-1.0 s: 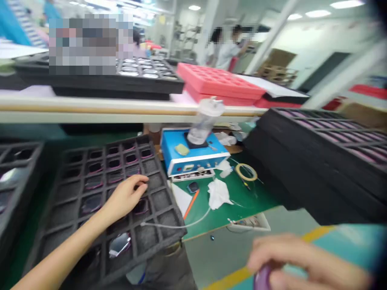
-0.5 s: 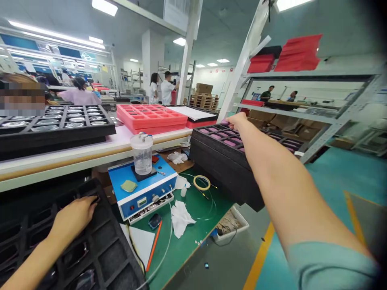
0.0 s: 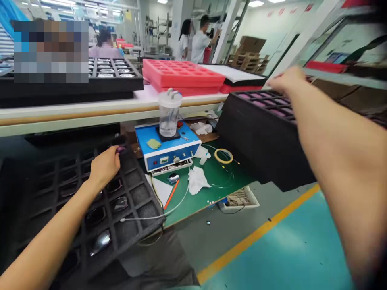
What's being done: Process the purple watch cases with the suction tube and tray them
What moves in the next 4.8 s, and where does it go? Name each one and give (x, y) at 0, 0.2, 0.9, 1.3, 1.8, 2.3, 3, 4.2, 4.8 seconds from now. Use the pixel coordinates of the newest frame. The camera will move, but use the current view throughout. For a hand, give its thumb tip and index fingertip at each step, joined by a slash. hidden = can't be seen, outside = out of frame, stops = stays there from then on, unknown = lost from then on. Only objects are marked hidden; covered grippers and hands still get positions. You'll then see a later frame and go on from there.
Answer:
clear suction tube: (170, 212) (170, 212) (166, 196) (179, 188) (181, 199) stops
purple watch case: (120, 150) (118, 173) (115, 190) (119, 189) (123, 191) stops
left hand: (116, 155)/(118, 150) (118, 174)/(119, 168) (117, 192)/(113, 187) (121, 191)/(120, 187) (127, 195)/(126, 190) stops
right hand: (287, 56)/(276, 80) (243, 114)/(248, 104) (111, 217)/(113, 215) (142, 187)/(137, 189) (140, 190)/(136, 189) (138, 191)/(132, 189) (138, 191)/(133, 190) (136, 190)/(130, 187) (136, 189)/(130, 187)

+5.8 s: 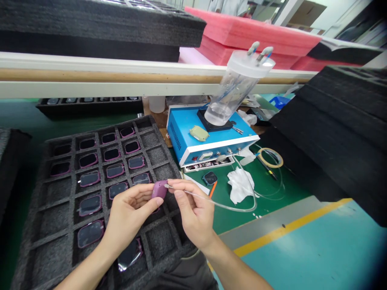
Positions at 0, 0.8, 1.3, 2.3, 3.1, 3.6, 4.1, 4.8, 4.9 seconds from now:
clear suction tube: (233, 209) (232, 208) (232, 209) (232, 209) (240, 218) (240, 218) (240, 218) outside (246, 273)
purple watch case: (160, 190) (160, 190) (159, 191) (160, 191) hidden outside hidden hidden hidden
purple watch case: hidden hidden hidden hidden (151, 201) hidden hidden (154, 191) (153, 188)
left hand: (168, 198)/(160, 188) (168, 199)/(161, 189) (166, 200)/(161, 188) (166, 199)/(160, 189) (150, 195)/(151, 186) unknown
right hand: (177, 191)/(170, 187) (177, 192)/(169, 189) (177, 192)/(170, 189) (177, 191)/(169, 189) outside outside outside outside outside

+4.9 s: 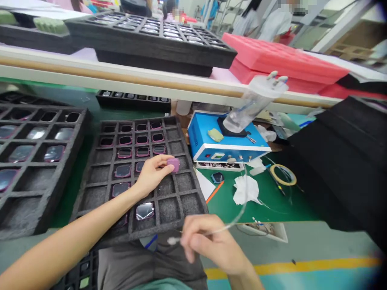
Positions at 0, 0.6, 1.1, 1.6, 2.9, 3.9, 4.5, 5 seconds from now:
clear suction tube: (233, 223) (236, 205) (238, 207) (240, 210) (236, 213) (233, 214) stops
left hand: (177, 168)/(174, 160) (181, 171)/(176, 164) (183, 173)/(179, 165) stops
right hand: (188, 239)/(180, 249) (194, 175)/(190, 170) (194, 175)/(190, 170) (194, 175)/(189, 170) (194, 172)/(188, 169) stops

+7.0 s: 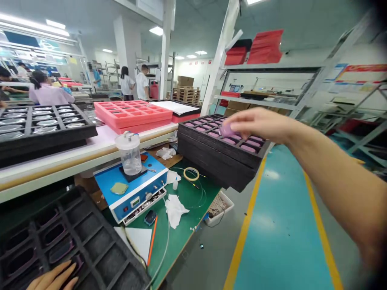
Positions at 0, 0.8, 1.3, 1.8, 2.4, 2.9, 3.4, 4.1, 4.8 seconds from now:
clear suction tube: (166, 251) (166, 251) (166, 251) (197, 239) (184, 211) (195, 223) stops
purple watch case: (73, 265) (59, 273) (50, 279) outside (74, 289) (77, 286) (79, 286) stops

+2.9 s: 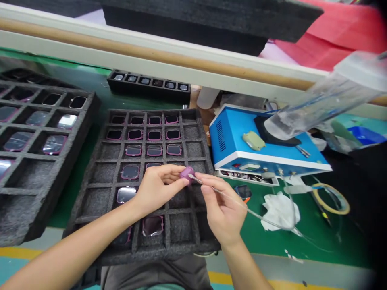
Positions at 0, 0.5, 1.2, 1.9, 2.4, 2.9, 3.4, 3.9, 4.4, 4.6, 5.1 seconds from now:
clear suction tube: (257, 215) (259, 214) (260, 214) (259, 213) (247, 213) (242, 210) (238, 207) (238, 207) (241, 208) (246, 210) (245, 209)
right hand: (203, 187)/(199, 182) (207, 185)/(201, 181) (207, 185)/(201, 183) (206, 186)/(200, 182) (206, 181)/(200, 178) stops

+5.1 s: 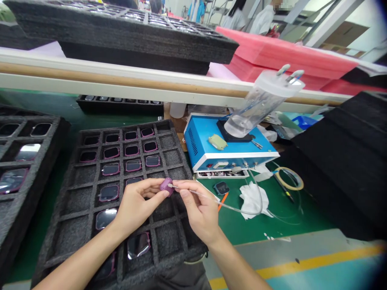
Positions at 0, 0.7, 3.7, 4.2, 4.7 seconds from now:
clear suction tube: (229, 207) (229, 206) (216, 225) stops
purple watch case: (12, 180) (12, 180) (12, 180) (12, 180) (18, 198)
left hand: (171, 192)/(170, 182) (172, 191)/(170, 182) outside outside outside

